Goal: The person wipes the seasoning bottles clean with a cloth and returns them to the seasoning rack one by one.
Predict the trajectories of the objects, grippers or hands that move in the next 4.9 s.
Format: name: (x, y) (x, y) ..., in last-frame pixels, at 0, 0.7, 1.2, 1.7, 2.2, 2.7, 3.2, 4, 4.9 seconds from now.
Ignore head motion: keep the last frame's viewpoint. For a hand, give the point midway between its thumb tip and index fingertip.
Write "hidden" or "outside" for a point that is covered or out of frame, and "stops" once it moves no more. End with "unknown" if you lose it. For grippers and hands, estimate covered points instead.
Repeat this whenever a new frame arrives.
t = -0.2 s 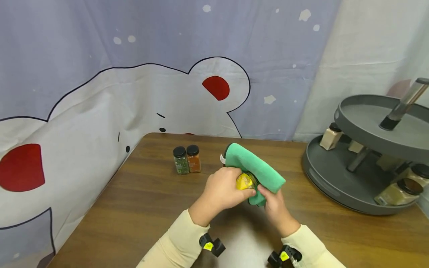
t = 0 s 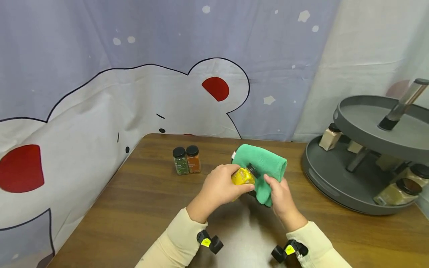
yellow seasoning bottle: (245, 176) (237, 169) (249, 182) (302, 168) (359, 179) (355, 185) (352, 186) (381, 195) (385, 193)
green cloth: (263, 168) (248, 198) stops
left hand: (248, 181) (242, 163) (254, 180) (253, 174) (245, 171) (243, 170) (240, 169) (216, 154) (202, 153)
right hand: (262, 170) (234, 202) (254, 167) (308, 158) (363, 168) (358, 175) (352, 179) (387, 186) unknown

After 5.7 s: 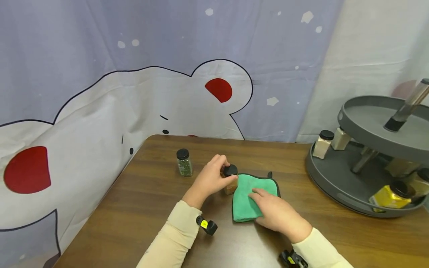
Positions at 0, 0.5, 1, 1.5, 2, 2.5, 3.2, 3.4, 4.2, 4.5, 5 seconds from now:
orange seasoning bottle: (231, 179) (246, 185) (248, 186) (249, 186) (252, 186) (249, 182) (252, 187) (251, 186) (250, 187) (249, 185) (247, 186)
green cloth: (253, 195) (265, 175) (268, 170) (266, 176) (268, 175) (266, 173) (270, 177) (268, 176) stops
left hand: (232, 173) (244, 180) (247, 183) (247, 184) (248, 183) (247, 181) (252, 185) (253, 186) (249, 184) (253, 183) (253, 182)
right hand: (251, 205) (267, 176) (262, 179) (257, 184) (256, 183) (257, 183) (257, 183) (255, 188) (256, 186) stops

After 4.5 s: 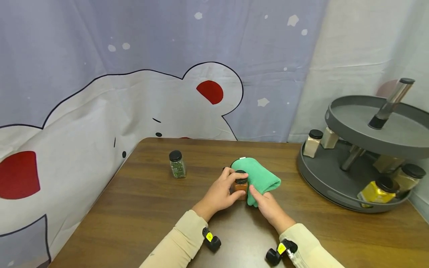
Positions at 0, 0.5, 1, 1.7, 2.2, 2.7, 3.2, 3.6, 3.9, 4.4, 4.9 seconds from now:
orange seasoning bottle: (241, 185) (239, 185) (238, 183) (220, 162) (235, 176) (232, 195) (236, 168) (231, 167) (238, 170) (274, 172) (336, 169)
green cloth: (258, 176) (257, 178) (260, 178) (256, 179) (261, 166) (253, 171) (269, 159) (236, 200) (239, 202) stops
left hand: (245, 183) (244, 182) (240, 178) (219, 159) (238, 175) (240, 187) (239, 170) (235, 163) (242, 172) (253, 178) (231, 164)
right hand: (247, 186) (247, 183) (249, 185) (258, 178) (252, 178) (248, 188) (261, 165) (232, 200) (246, 177) (281, 160) (339, 156)

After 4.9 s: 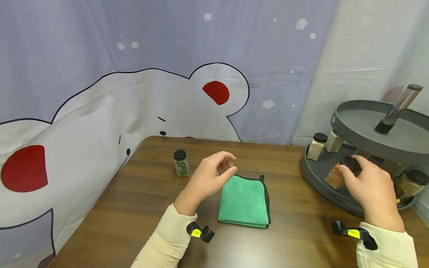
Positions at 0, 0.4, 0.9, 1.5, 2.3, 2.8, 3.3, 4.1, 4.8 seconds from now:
orange seasoning bottle: (341, 173) (340, 181) (350, 186) (370, 195) (381, 195) stops
green herb seasoning bottle: (181, 164) (181, 164) (181, 164) (181, 164) (185, 165) (218, 176) (240, 183) stops
green cloth: (244, 201) (244, 201) (244, 201) (244, 201) (244, 201) (243, 196) (253, 178) (260, 172) (259, 177)
left hand: (236, 164) (219, 155) (209, 151) (192, 145) (187, 161) (218, 176) (239, 186) (240, 186) (239, 182)
right hand: (344, 160) (339, 169) (348, 173) (375, 178) (270, 186) (247, 206) (254, 183) (254, 182) (251, 185)

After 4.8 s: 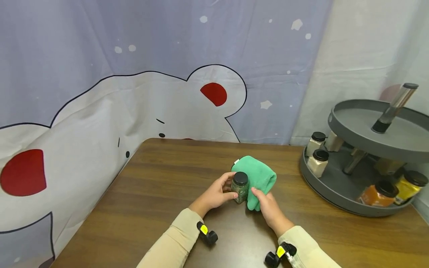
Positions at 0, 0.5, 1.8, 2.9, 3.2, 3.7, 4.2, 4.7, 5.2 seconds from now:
green herb seasoning bottle: (240, 187) (240, 185) (241, 189) (240, 186) (242, 188) (238, 183) (233, 176) (233, 174) (235, 168)
green cloth: (257, 177) (257, 177) (258, 178) (258, 180) (259, 179) (257, 175) (260, 178) (257, 183) (268, 169)
left hand: (238, 182) (239, 187) (241, 188) (236, 183) (243, 187) (238, 186) (236, 178) (235, 172) (236, 170)
right hand: (250, 185) (249, 186) (247, 188) (249, 190) (248, 189) (248, 190) (251, 188) (251, 185) (263, 179)

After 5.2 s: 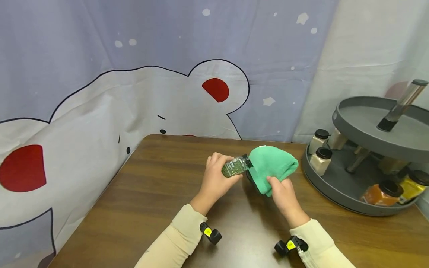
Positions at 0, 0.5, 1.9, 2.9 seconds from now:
green herb seasoning bottle: (237, 166) (241, 184) (249, 172) (345, 178)
green cloth: (271, 167) (262, 159) (242, 208) (242, 208)
left hand: (237, 168) (246, 178) (248, 172) (240, 164)

